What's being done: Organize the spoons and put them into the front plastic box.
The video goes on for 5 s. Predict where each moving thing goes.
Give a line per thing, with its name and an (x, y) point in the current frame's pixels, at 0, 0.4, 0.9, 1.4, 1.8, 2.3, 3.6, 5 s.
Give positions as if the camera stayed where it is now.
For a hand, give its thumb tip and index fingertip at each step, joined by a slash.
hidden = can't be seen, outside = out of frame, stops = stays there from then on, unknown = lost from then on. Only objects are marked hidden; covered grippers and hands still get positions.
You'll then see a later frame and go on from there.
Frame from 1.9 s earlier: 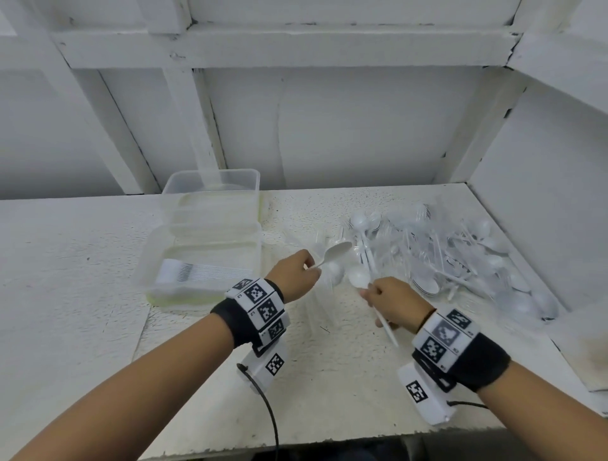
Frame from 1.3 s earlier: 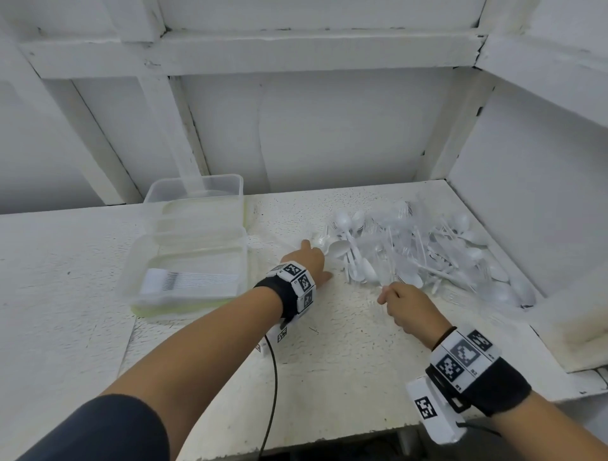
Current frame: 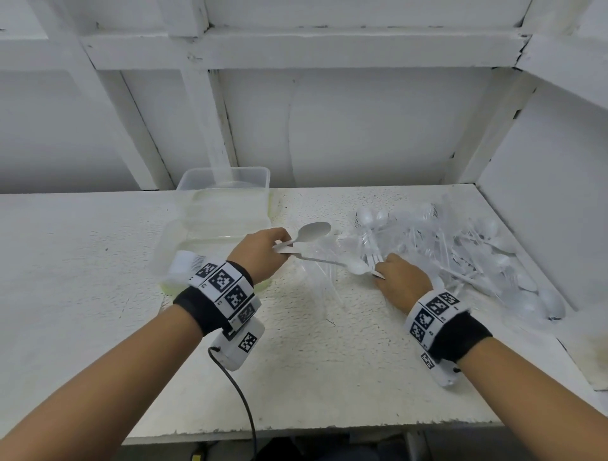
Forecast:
bunch of white plastic spoons: (302, 240) (303, 227) (307, 248) (299, 251) (310, 249) (320, 209) (360, 208) (345, 202)
bunch of white plastic spoons: (366, 269) (411, 215) (406, 226) (370, 268) (382, 248) (427, 236) (410, 237) (388, 234)
left hand: (289, 247)/(291, 247) (301, 236)/(290, 245) (299, 258)/(299, 259) (289, 265)/(293, 263) (307, 258)/(302, 264) (320, 212)/(328, 214) (351, 228)/(345, 226) (332, 210)/(329, 214)
right hand: (375, 269)/(378, 272) (407, 229)/(405, 233) (397, 218)/(394, 228) (373, 274)/(377, 260) (383, 257)/(388, 254) (415, 216)/(411, 222) (390, 230)/(391, 239) (372, 236)/(374, 237)

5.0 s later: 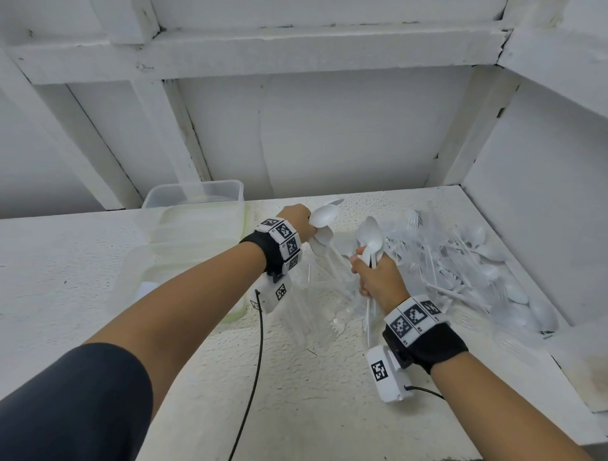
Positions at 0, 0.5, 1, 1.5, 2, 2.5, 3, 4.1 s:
bunch of white plastic spoons: (323, 217) (300, 180) (280, 232) (284, 258) (292, 294) (289, 296) (277, 281) (291, 289)
bunch of white plastic spoons: (370, 252) (357, 222) (334, 239) (327, 248) (332, 245) (331, 250) (325, 257) (317, 256)
left hand: (310, 225)/(307, 231) (298, 193)/(301, 197) (296, 241)/(289, 250) (278, 259)/(295, 270) (290, 291)/(314, 291) (294, 277)/(320, 289) (285, 265)/(300, 272) (297, 271)/(312, 282)
right hand: (352, 254)/(355, 256) (344, 222)/(349, 222) (319, 235)/(323, 243) (300, 235)/(304, 251) (307, 233)/(313, 248) (297, 245)/(305, 246) (310, 241)/(308, 249) (294, 248)/(299, 254)

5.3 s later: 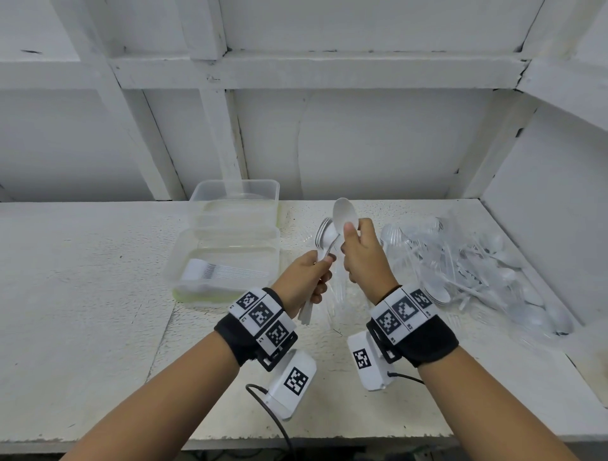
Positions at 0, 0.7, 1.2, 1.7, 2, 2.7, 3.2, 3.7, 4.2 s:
bunch of white plastic spoons: (318, 259) (323, 268) (322, 272) (332, 282) (308, 260) (233, 228) (223, 256) (217, 262) hidden
bunch of white plastic spoons: (346, 228) (335, 261) hidden hidden hidden hidden hidden hidden hidden
left hand: (332, 255)/(332, 259) (327, 256)/(338, 262) (326, 257)/(344, 264) (331, 265)/(348, 267) (308, 243)/(315, 243) (202, 237)/(209, 245) (177, 250)/(175, 248) (176, 251)/(175, 252) (191, 212)/(191, 205)
right hand: (346, 220)/(345, 233) (336, 238)/(337, 235) (326, 235)/(329, 223) (321, 240)/(314, 228) (327, 227)/(323, 215) (252, 236)/(249, 235) (240, 254)/(234, 250) (241, 258)/(234, 257) (255, 229)/(251, 219)

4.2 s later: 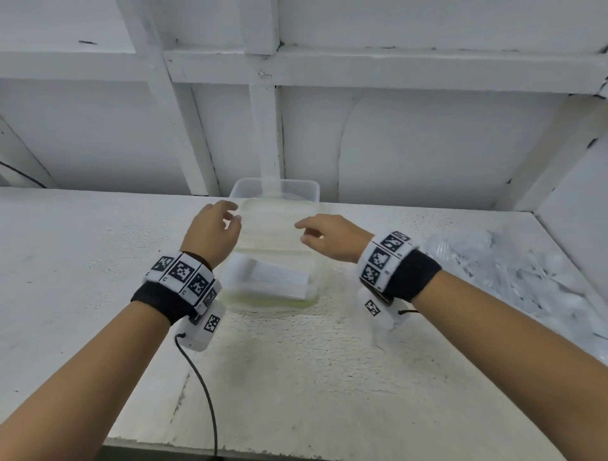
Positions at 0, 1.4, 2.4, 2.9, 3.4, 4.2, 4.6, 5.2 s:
bunch of white plastic spoons: hidden (387, 248) (344, 218) (389, 215) (421, 249) (373, 219) (376, 225) (385, 227)
bunch of white plastic spoons: hidden (411, 260) (388, 265) (462, 223) (484, 245) (420, 255) (429, 251) (444, 227)
left hand: (238, 213)/(237, 205) (376, 223)/(372, 229) (346, 207)/(348, 206) (393, 231)/(386, 231) (415, 259)/(414, 257) (373, 227)/(374, 228) (377, 233)/(374, 232) (384, 235)/(382, 235)
right hand: (302, 234)/(296, 223) (415, 267)/(429, 275) (392, 280)/(403, 282) (454, 229)/(446, 231) (474, 253)/(479, 266) (428, 267)/(431, 268) (434, 263)/(440, 270) (439, 245)/(435, 240)

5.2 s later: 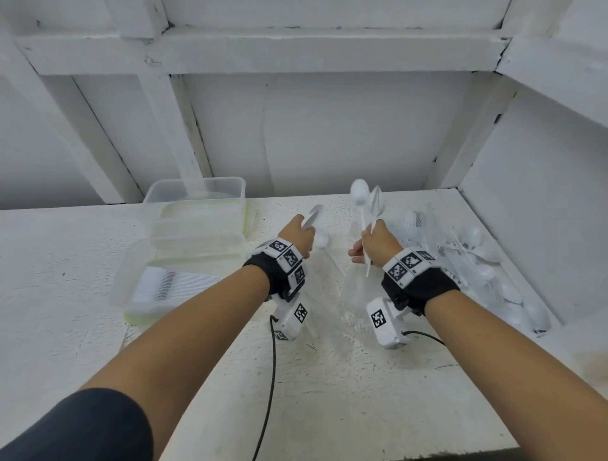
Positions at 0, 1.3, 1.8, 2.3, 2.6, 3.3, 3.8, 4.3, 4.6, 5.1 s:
bunch of white plastic spoons: (312, 220) (286, 214) (267, 266) (287, 276) (287, 291) (284, 274) (279, 290) (280, 284) (275, 280) (274, 281)
bunch of white plastic spoons: (368, 214) (330, 203) (331, 210) (307, 210) (300, 214) (291, 246) (295, 244) (285, 252) hidden hidden
left hand: (310, 229)/(309, 228) (302, 214)/(301, 224) (288, 239)/(303, 249) (274, 219)/(309, 231) (270, 223)/(309, 249) (259, 223)/(293, 235) (252, 226)/(279, 245) (257, 229)/(289, 250) (265, 229)/(294, 257) (257, 236)/(278, 246)
right hand: (365, 233)/(361, 228) (320, 208)/(323, 219) (313, 207)/(321, 217) (276, 230)/(289, 232) (269, 238)/(291, 236) (278, 259)/(278, 256) (280, 256)/(285, 241) (282, 259)/(278, 264) (288, 258)/(281, 266) (287, 263)/(281, 249)

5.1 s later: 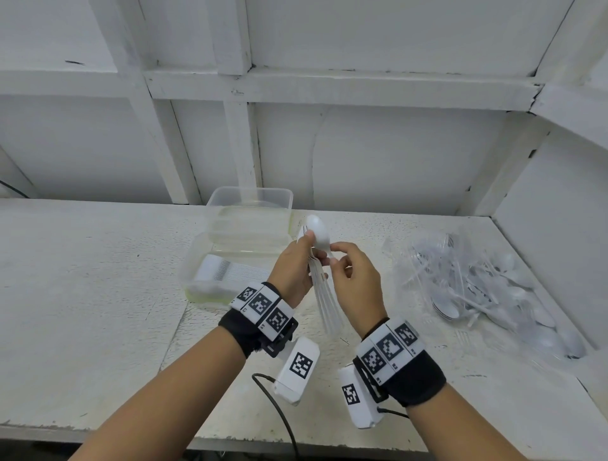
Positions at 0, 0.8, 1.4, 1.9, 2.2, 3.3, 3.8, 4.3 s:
bunch of white plastic spoons: (320, 271) (298, 247) (247, 225) (235, 256) (233, 258) hidden hidden hidden
pile of white and clear plastic cutlery: (480, 288) (480, 288) (480, 288) (480, 288) (480, 288) (463, 286) (423, 281) (395, 289)
left hand: (310, 231)/(326, 242) (289, 216)/(296, 233) (196, 219)/(195, 224) (193, 246)/(195, 249) (194, 246)/(195, 250) (432, 310)/(442, 295) (387, 299)/(391, 292) (356, 276)/(356, 278)
right hand: (333, 256)/(329, 245) (301, 257)/(294, 231) (259, 228)/(256, 221) (246, 256)/(244, 252) (246, 259)/(244, 256) (468, 310)/(464, 298) (427, 295)/(436, 276) (409, 286)/(402, 278)

